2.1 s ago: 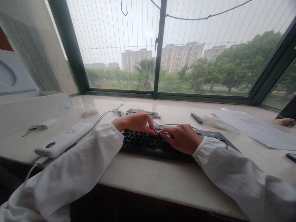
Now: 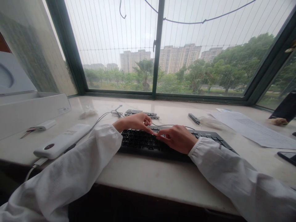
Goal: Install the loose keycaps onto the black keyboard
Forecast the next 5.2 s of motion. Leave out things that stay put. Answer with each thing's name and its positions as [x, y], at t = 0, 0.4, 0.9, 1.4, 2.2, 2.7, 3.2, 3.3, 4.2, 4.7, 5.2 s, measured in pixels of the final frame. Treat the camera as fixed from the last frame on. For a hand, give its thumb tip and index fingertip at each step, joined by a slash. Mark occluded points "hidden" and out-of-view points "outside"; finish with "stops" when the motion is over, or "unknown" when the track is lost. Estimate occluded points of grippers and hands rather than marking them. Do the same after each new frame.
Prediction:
left hand: [154, 135]/[149, 129] [154, 136]/[145, 123] [152, 136]/[146, 124] [147, 124]/[139, 119] [130, 111]/[132, 111] [141, 109]/[141, 110] [141, 110]/[141, 111] [142, 110]/[142, 111] stops
right hand: [158, 137]/[157, 137] [157, 137]/[157, 138] [158, 137]/[157, 138] [164, 127]/[163, 127] [171, 124]/[172, 127] [172, 125]/[174, 128] stops

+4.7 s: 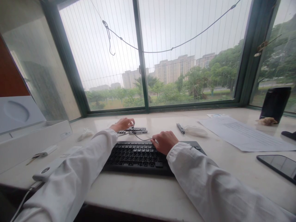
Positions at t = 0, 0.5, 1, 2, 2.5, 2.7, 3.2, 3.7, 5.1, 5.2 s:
black keycap: [133, 127] [132, 128] [132, 128] [133, 128] [131, 139] [131, 143] [130, 149] stops
left hand: [134, 125]/[135, 125] [134, 127]/[134, 126] [133, 126]/[134, 125] [134, 129]/[134, 126] [132, 144]/[132, 138] [131, 148]/[133, 143] [128, 152]/[132, 148] [129, 153]/[132, 150] [129, 150]/[131, 149] [129, 150]/[132, 149]
right hand: [152, 139]/[156, 142] [152, 139]/[156, 143] [152, 140]/[156, 143] [152, 140]/[157, 143] [144, 143]/[148, 140] [140, 145]/[143, 141] [137, 153]/[138, 147] [136, 153]/[135, 148] stops

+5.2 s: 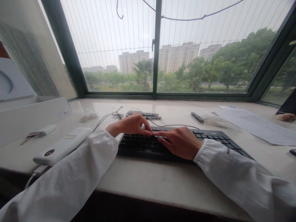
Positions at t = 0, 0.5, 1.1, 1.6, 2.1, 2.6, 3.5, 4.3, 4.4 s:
left hand: [152, 135]/[152, 134] [152, 136]/[152, 135] [150, 137]/[150, 135] [152, 137]/[153, 135] [152, 137]/[152, 135] [152, 137]/[153, 135] [153, 136]/[152, 134] [152, 135]/[144, 125] [151, 136]/[144, 125]
right hand: [161, 139]/[154, 132] [161, 139]/[153, 132] [161, 139]/[154, 133] [161, 139]/[154, 133] [161, 139]/[154, 132] [161, 139]/[154, 133] [161, 139]/[154, 132] [159, 137]/[157, 138] [159, 137]/[157, 138]

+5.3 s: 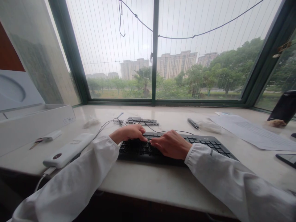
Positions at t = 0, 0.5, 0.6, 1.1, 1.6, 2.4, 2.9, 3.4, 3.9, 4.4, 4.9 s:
black keycap: hidden hidden hidden hidden hidden hidden [141, 113] [146, 114] [146, 126] [143, 138] [146, 141]
left hand: [147, 140]/[139, 131] [135, 123]/[131, 123] [132, 121]/[130, 122] [130, 118]/[129, 118] [140, 115]/[140, 116] [140, 116]/[140, 117] [142, 113]/[142, 113] [148, 116]/[147, 113] [148, 131]/[148, 125] [143, 141]/[146, 137] [145, 142]/[146, 139]
right hand: [156, 142]/[157, 144] [168, 127]/[169, 129] [173, 124]/[176, 128] [192, 127]/[195, 127] [188, 128]/[189, 128] [186, 129]/[187, 128] [186, 130]/[186, 129] [183, 129]/[184, 130] [169, 132]/[172, 132] [154, 130]/[156, 131] [151, 137]/[154, 137]

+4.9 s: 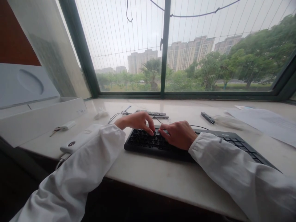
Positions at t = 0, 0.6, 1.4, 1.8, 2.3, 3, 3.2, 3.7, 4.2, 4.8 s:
left hand: [153, 135]/[155, 132] [155, 135]/[154, 132] [154, 135]/[154, 132] [155, 135]/[154, 132] [155, 135]/[154, 132] [154, 135]/[153, 132] [154, 135]/[153, 132] [155, 135]/[152, 131] [153, 133]/[148, 128] [152, 134]/[148, 122]
right hand: [160, 130]/[163, 130] [161, 131]/[164, 132] [163, 134]/[156, 132] [164, 134]/[156, 133] [164, 134]/[155, 132] [164, 135]/[156, 133] [165, 135]/[157, 133] [164, 135]/[155, 131] [163, 135]/[155, 133] [159, 135]/[160, 138]

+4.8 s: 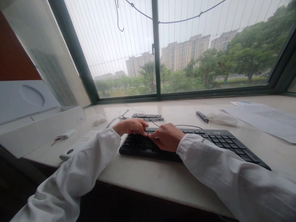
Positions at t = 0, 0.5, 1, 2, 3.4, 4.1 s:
left hand: [146, 137]/[142, 126] [146, 137]/[142, 126] [145, 135]/[139, 124] [139, 112]/[138, 114] [144, 108]/[144, 109] [144, 117]/[144, 117]
right hand: [152, 138]/[154, 140] [153, 139]/[155, 140] [155, 137]/[156, 140] [164, 130]/[165, 132] [165, 131]/[164, 132] [165, 128]/[166, 131]

